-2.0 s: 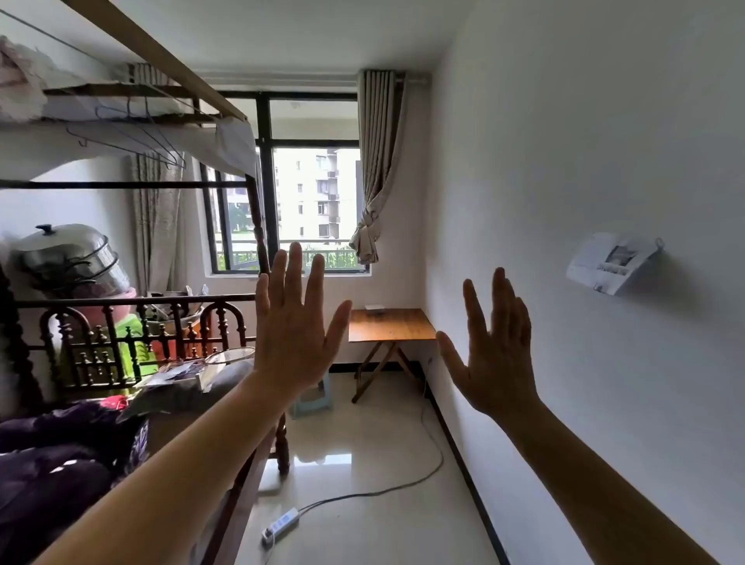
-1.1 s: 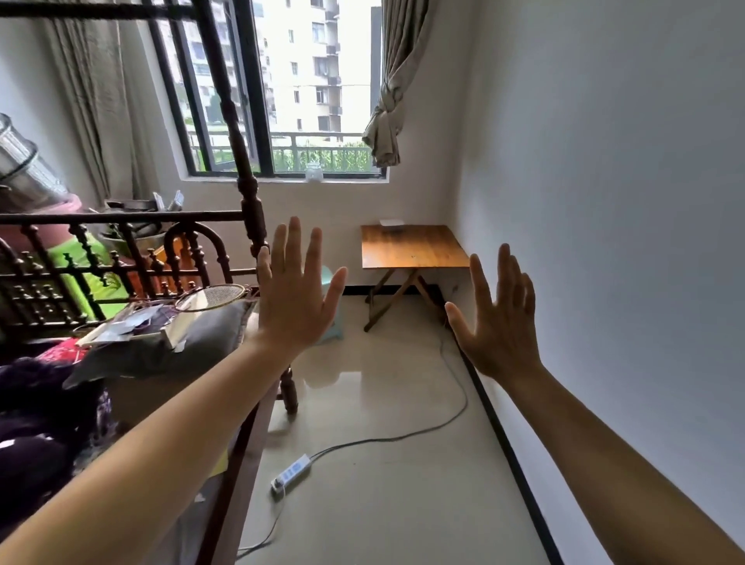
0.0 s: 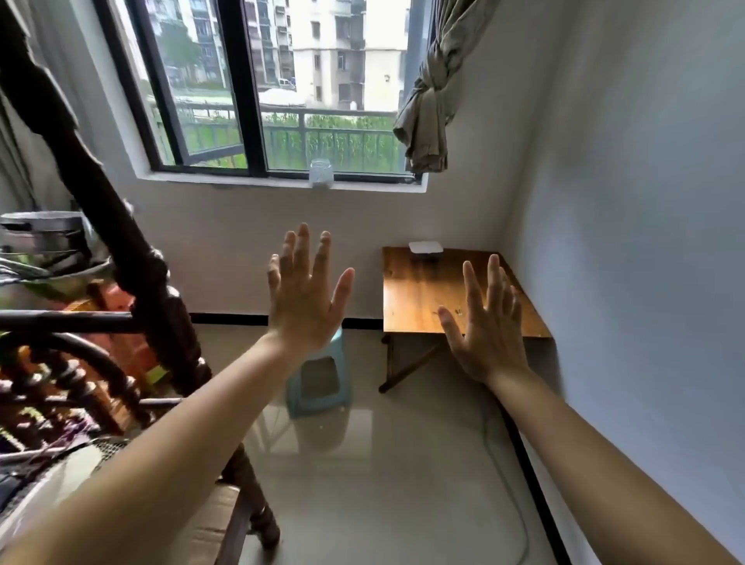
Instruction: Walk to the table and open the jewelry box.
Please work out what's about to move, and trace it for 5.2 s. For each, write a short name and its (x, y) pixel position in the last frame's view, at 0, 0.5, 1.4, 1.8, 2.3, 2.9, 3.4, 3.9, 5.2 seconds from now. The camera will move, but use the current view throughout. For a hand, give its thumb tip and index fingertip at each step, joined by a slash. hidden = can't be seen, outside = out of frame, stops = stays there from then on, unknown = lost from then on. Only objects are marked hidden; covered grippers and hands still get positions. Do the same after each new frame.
clear jewelry box with white lid: (426, 249) (426, 249) (426, 249) (426, 249) (426, 249) (426, 249) (426, 249) (426, 249) (411, 259)
left hand: (349, 271)/(323, 233) (355, 202)/(338, 186) (398, 194)/(396, 184) (415, 206)/(415, 197) (443, 207)/(448, 202) (443, 248)/(446, 244) (419, 243)/(421, 239) (412, 249)/(416, 246) (399, 260)/(408, 255)
right hand: (442, 308)/(471, 261) (409, 223)/(422, 201) (428, 211)/(446, 199) (450, 222)/(470, 217) (460, 224)/(479, 219) (449, 270)/(463, 271) (429, 265)/(440, 264) (426, 252)/(434, 249) (411, 262)/(425, 264)

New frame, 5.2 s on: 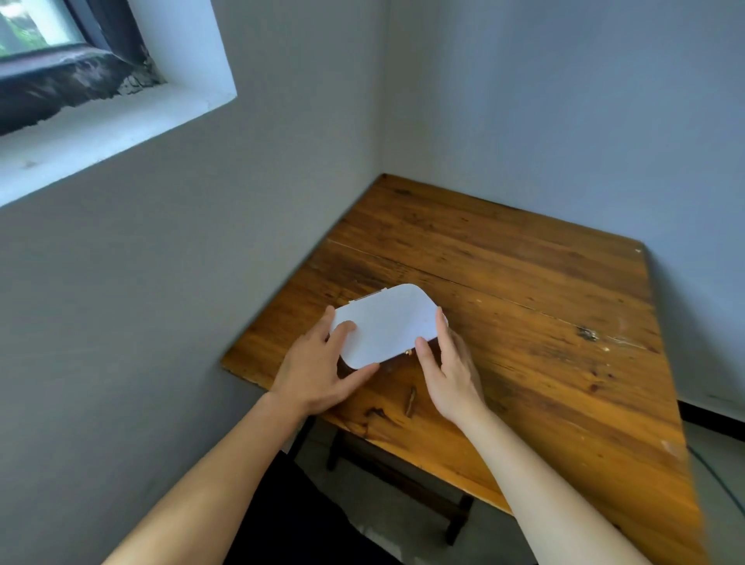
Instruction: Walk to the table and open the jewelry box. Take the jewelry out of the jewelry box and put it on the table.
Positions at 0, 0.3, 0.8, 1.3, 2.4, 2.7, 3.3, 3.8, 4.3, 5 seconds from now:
clear jewelry box with white lid: (387, 326) (384, 325) (363, 299) stops
thin silver necklace with sparkly pendant: hidden (369, 319) (369, 319) (369, 319) (413, 278) (466, 288) (607, 368) (593, 419) (596, 417) (600, 415)
thin rose-gold necklace: hidden (338, 329) (338, 329) (338, 329) (372, 302) (381, 295) (525, 308) (517, 405) (510, 401) (510, 401)
left hand: (374, 363)/(353, 325) (340, 297)/(342, 301) (303, 290)/(312, 293) (313, 301)/(311, 298) (332, 317)/(337, 314) (372, 298)/(375, 293) (552, 291)/(543, 287) (507, 392)/(499, 384) (416, 347)/(405, 328) (386, 359)/(378, 329)
right hand: (420, 338)/(438, 308) (414, 348)/(423, 320) (391, 345)/(398, 341) (366, 307)/(361, 295) (418, 272)/(415, 273) (476, 267)/(473, 266) (608, 359)/(603, 351) (588, 413)/(587, 404) (520, 355)/(512, 346) (411, 350)/(402, 334)

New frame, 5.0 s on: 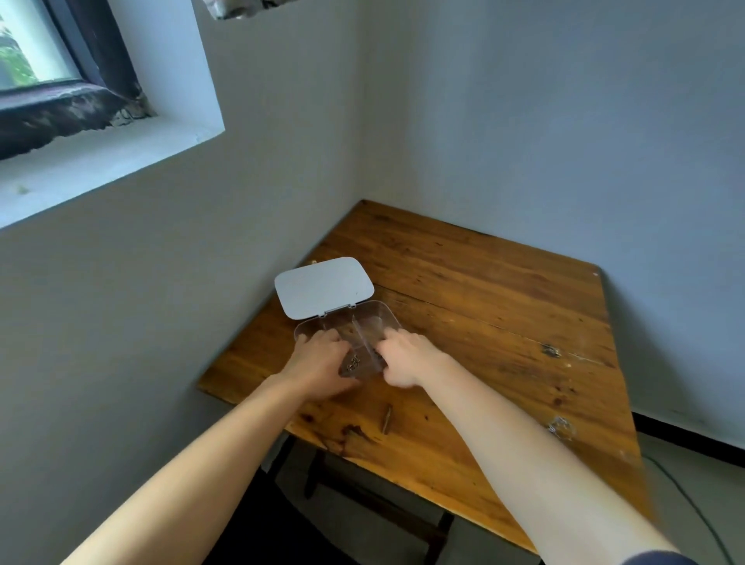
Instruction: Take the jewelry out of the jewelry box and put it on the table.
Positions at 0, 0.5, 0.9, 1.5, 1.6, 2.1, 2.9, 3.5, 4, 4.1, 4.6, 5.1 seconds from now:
silver chain with round white pendant: (352, 365) (356, 366) (357, 365) (359, 362) (360, 349) (462, 364) (450, 431) stops
silver chain with charms: hidden hidden hidden (403, 327) (418, 318) (521, 344) (524, 371) (526, 389) stops
gold chain with red pendant: (328, 373) (328, 373) (328, 373) (328, 373) (328, 373) (328, 373) (328, 373) hidden hidden hidden (357, 329) (405, 345)
left hand: (363, 377)/(356, 348) (356, 375)/(355, 363) (359, 378)/(357, 372) (361, 366)/(358, 363) (362, 347)/(358, 347) (463, 350)/(455, 351) (439, 397)/(438, 389) (339, 381)/(338, 362) (333, 384)/(332, 380) (334, 381)/(335, 375) (354, 325)/(351, 320) (467, 358)/(466, 352)
right hand: (388, 368)/(380, 352) (392, 365)/(387, 362) (388, 365)/(380, 356) (406, 316)/(405, 317) (426, 302)/(424, 302) (537, 324)/(536, 325) (521, 381)/(513, 366) (385, 370)/(370, 351) (385, 370)/(369, 358) (382, 370)/(369, 361) (408, 393)/(380, 345) (501, 436)/(541, 403)

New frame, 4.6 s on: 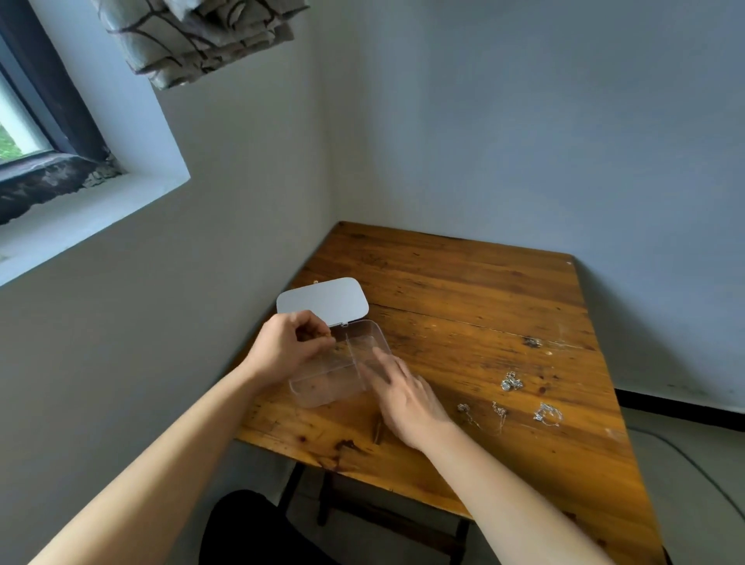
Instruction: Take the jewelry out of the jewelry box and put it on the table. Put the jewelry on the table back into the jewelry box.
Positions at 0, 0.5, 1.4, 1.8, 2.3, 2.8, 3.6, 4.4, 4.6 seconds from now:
silver chain with charms: (511, 381) (511, 381) (511, 381) (511, 381) (511, 381) (505, 385) (424, 323) (362, 350) (362, 350)
gold chain with red pendant: (335, 345) (385, 354) (455, 367) (455, 367) (455, 367) (418, 352) (349, 323) (335, 355) (335, 355)
left hand: (332, 342)/(328, 338) (447, 359)/(446, 354) (438, 405)/(431, 379) (441, 406)/(432, 380) (452, 375)/(443, 355) (457, 369)/(457, 369) (347, 308)/(344, 308) (332, 330)/(330, 329) (363, 350)/(363, 344)
right hand: (396, 401)/(362, 358) (489, 430)/(524, 393) (494, 432)/(529, 398) (536, 437)/(555, 407) (506, 386)/(516, 362) (499, 382)/(498, 379) (425, 310)/(424, 307) (380, 325)/(373, 321) (430, 347)/(421, 342)

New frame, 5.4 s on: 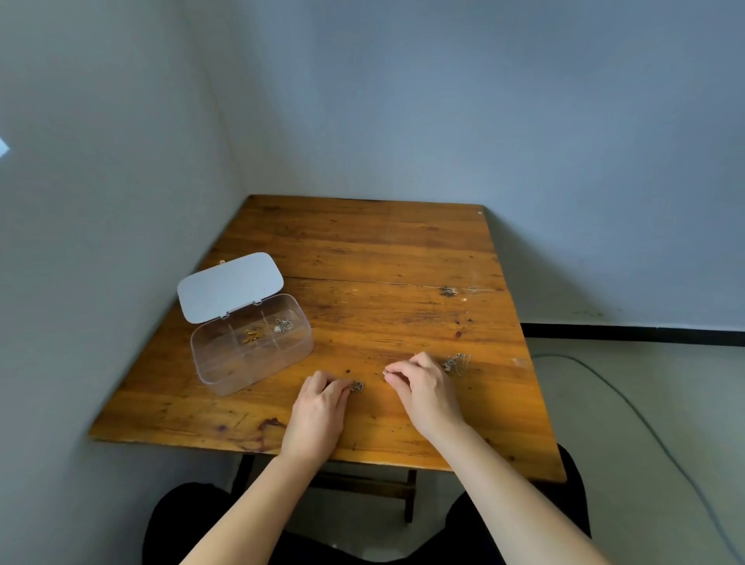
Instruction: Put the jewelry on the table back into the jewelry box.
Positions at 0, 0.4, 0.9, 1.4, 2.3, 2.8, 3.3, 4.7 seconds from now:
thin silver necklace with sparkly pendant: (454, 363) (454, 363) (454, 363) (454, 363) (454, 363) (454, 363) (454, 363) (427, 243)
thin rose-gold necklace: (384, 373) (405, 368) (356, 303) (276, 256) (296, 337) (297, 340) stops
silver chain with round white pendant: (356, 387) (346, 389) (266, 325) (215, 293) (255, 360) (256, 363) stops
left hand: (345, 392)/(348, 380) (334, 385)/(342, 380) (245, 298)/(253, 290) (180, 245)/(186, 238) (254, 347)/(253, 343) (280, 336)/(284, 332) (378, 376)/(382, 364) (372, 318)/(367, 306)
right hand: (388, 375)/(388, 366) (407, 355)/(402, 361) (366, 271)/(360, 278) (282, 203)/(279, 210) (294, 329)/(300, 333) (356, 320)/(350, 321) (438, 370)/(474, 337) (434, 242)/(434, 233)

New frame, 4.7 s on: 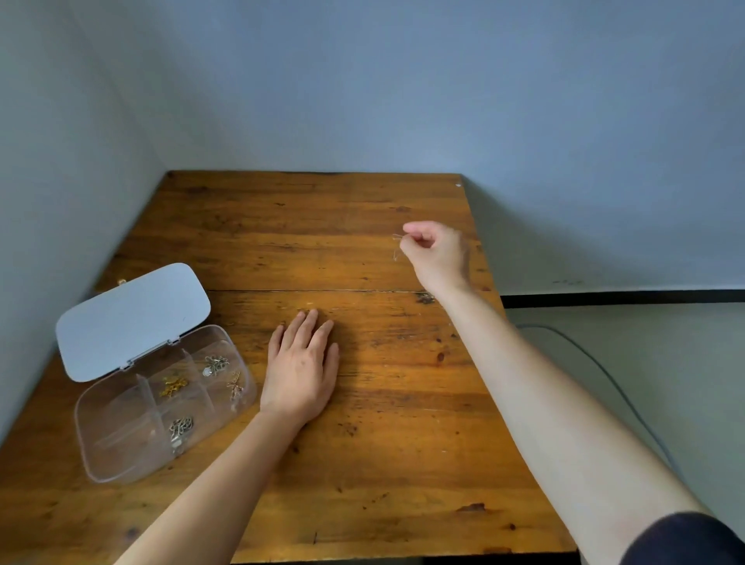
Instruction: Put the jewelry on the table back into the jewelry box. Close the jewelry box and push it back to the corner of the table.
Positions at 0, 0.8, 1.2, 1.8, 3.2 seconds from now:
clear jewelry box with white lid: (153, 369) (153, 369) (154, 370) (156, 402) (80, 341)
thin silver necklace with sparkly pendant: (398, 245) (404, 269) stops
left hand: (332, 346)/(326, 325) (249, 345)/(255, 331) (66, 347)/(64, 343) (36, 419)/(38, 396) (52, 386)/(14, 371)
right hand: (407, 241)/(406, 228) (348, 319)/(339, 313) (229, 386)/(254, 358) (244, 375)/(248, 362) (132, 323)/(150, 281)

